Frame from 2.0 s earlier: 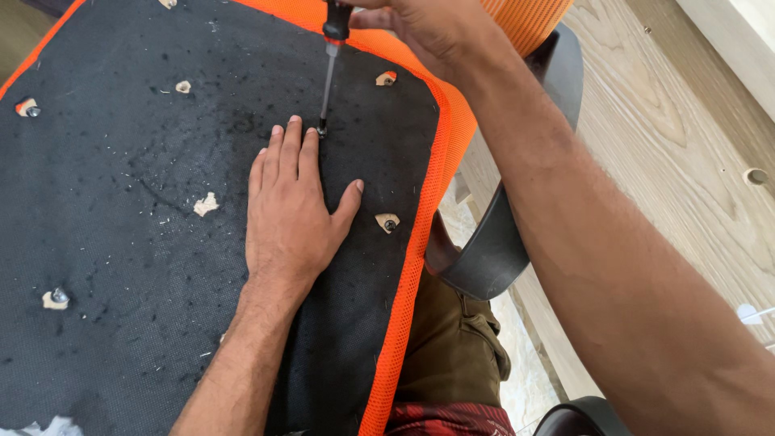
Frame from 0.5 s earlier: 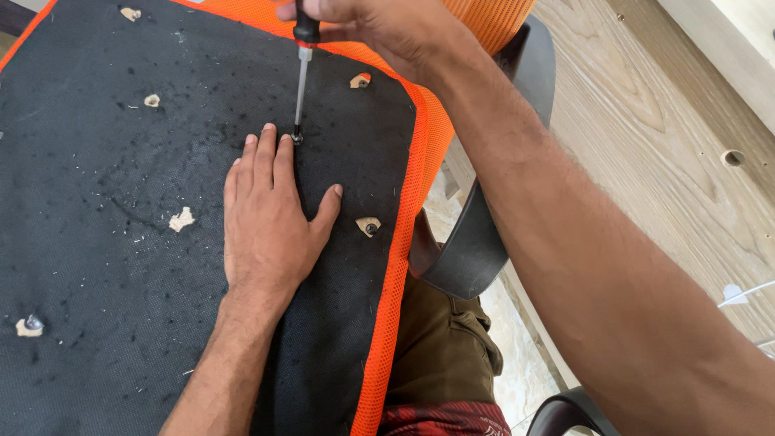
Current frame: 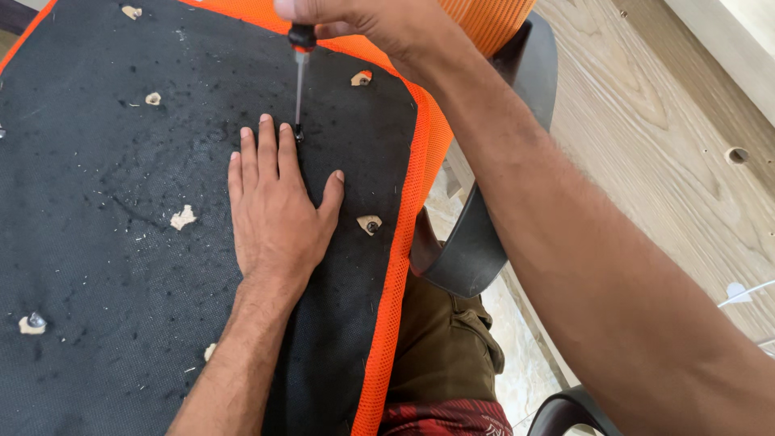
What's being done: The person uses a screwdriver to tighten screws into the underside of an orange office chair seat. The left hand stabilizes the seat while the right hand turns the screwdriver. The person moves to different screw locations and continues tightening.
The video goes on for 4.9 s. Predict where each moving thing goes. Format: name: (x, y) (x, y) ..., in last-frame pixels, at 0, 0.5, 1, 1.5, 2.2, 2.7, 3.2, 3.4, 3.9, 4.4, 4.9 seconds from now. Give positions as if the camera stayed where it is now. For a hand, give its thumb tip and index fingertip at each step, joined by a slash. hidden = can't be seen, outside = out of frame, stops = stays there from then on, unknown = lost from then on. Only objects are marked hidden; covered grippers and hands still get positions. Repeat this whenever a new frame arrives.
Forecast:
red and black screwdriver: (302, 36) (313, 36) (301, 38) (311, 37) (317, 43) (327, 7) (328, 16) (319, 27) (317, 32) (315, 35) (311, 40)
left hand: (336, 176)/(280, 126) (335, 181)/(284, 124) (238, 117)/(241, 104) (321, 181)/(287, 131) (330, 183)/(285, 132) stops
right hand: (298, 9)/(301, 16) (312, 6)/(306, 5) (302, 10)/(291, 1) (308, 10)/(310, 10) (316, 23)/outside outside outside outside (321, 4)/outside (321, 7)/outside (311, 21)/outside

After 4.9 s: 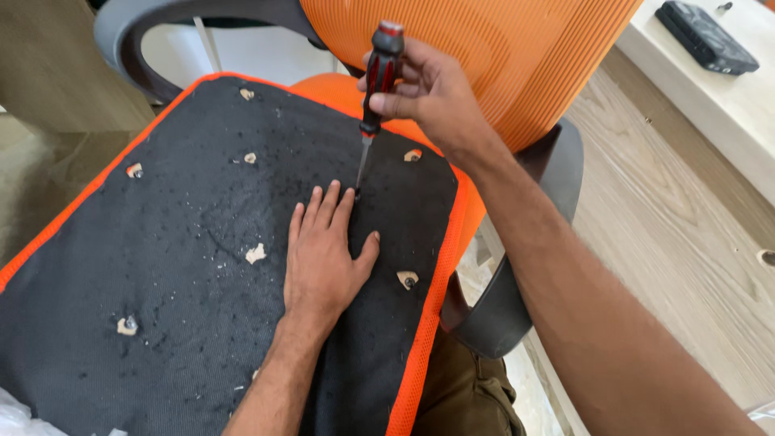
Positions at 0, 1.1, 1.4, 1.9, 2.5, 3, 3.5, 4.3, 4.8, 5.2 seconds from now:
right hand: (374, 106)/(372, 55) (376, 106)/(375, 59) (378, 112)/(370, 64) (380, 112)/(368, 66) (376, 110)/(372, 70) (370, 112)/(374, 69) (378, 111)/(382, 72) (377, 113)/(375, 79) (373, 117)/(375, 77) (375, 111)/(369, 78)

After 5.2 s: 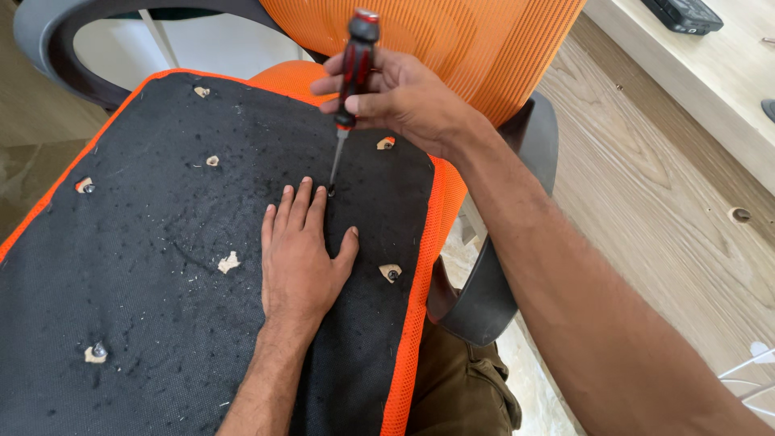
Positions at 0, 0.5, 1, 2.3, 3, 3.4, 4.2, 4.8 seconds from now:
right hand: (339, 105)/(331, 69) (340, 112)/(343, 73) (337, 108)/(333, 65) (340, 103)/(340, 63) (341, 95)/(349, 57) (337, 101)/(334, 58) (336, 99)/(344, 64) (339, 93)/(337, 54)

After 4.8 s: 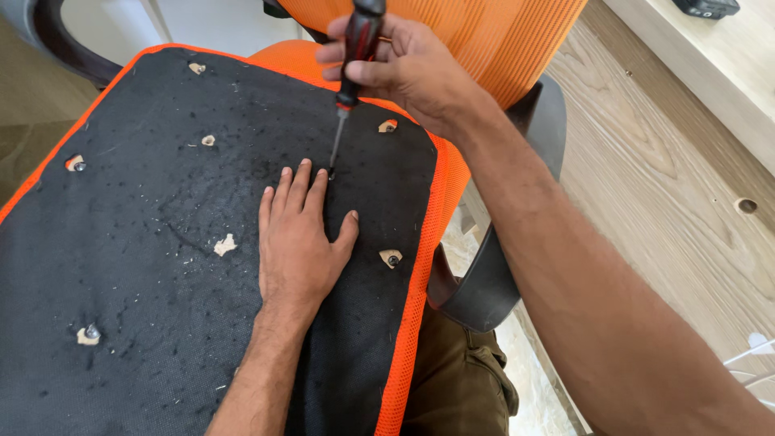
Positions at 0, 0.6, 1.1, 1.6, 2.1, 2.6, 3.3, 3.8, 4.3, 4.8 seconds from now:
red and black screwdriver: (348, 96) (353, 98) (345, 96) (349, 97) (329, 102) (306, 119) (335, 108) (354, 122) (330, 106) (324, 100)
right hand: (341, 72)/(339, 30) (344, 73)/(339, 35) (341, 74)/(348, 41) (330, 69)/(348, 49) (286, 21)/(328, 64) (234, 91)/(250, 102) (287, 28)/(321, 73) (313, 60)/(343, 102) (300, 35)/(316, 45) (288, 59)/(313, 59)

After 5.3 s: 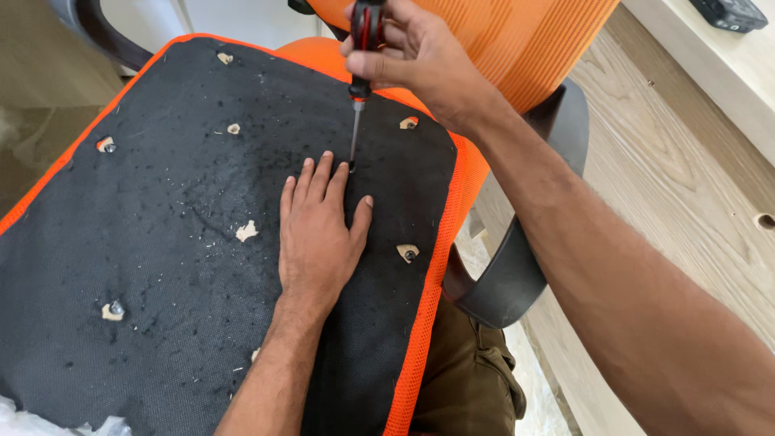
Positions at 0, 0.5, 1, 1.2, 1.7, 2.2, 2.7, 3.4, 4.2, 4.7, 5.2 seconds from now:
right hand: (358, 60)/(353, 18) (349, 66)/(346, 38) (361, 65)/(357, 27) (354, 68)/(357, 36) (361, 63)/(359, 27) (359, 70)/(364, 38) (368, 66)/(365, 31) (363, 66)/(364, 31) (371, 66)/(370, 26) (362, 72)/(365, 47) (368, 61)/(367, 34)

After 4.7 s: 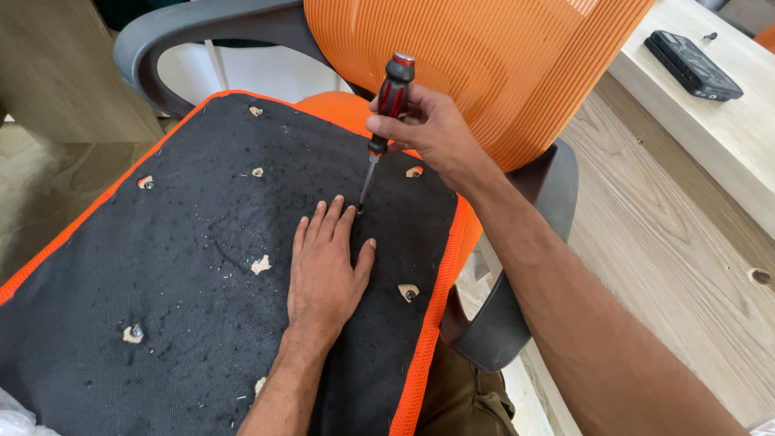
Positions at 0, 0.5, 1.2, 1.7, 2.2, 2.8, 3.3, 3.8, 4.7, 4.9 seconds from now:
right hand: (373, 124)/(377, 103) (379, 116)/(379, 93) (381, 114)/(381, 90) (377, 116)/(382, 95) (379, 118)/(383, 98) (372, 116)/(381, 97) (380, 118)/(385, 96) (382, 117)/(388, 88) (374, 119)/(381, 97) (378, 118)/(380, 91)

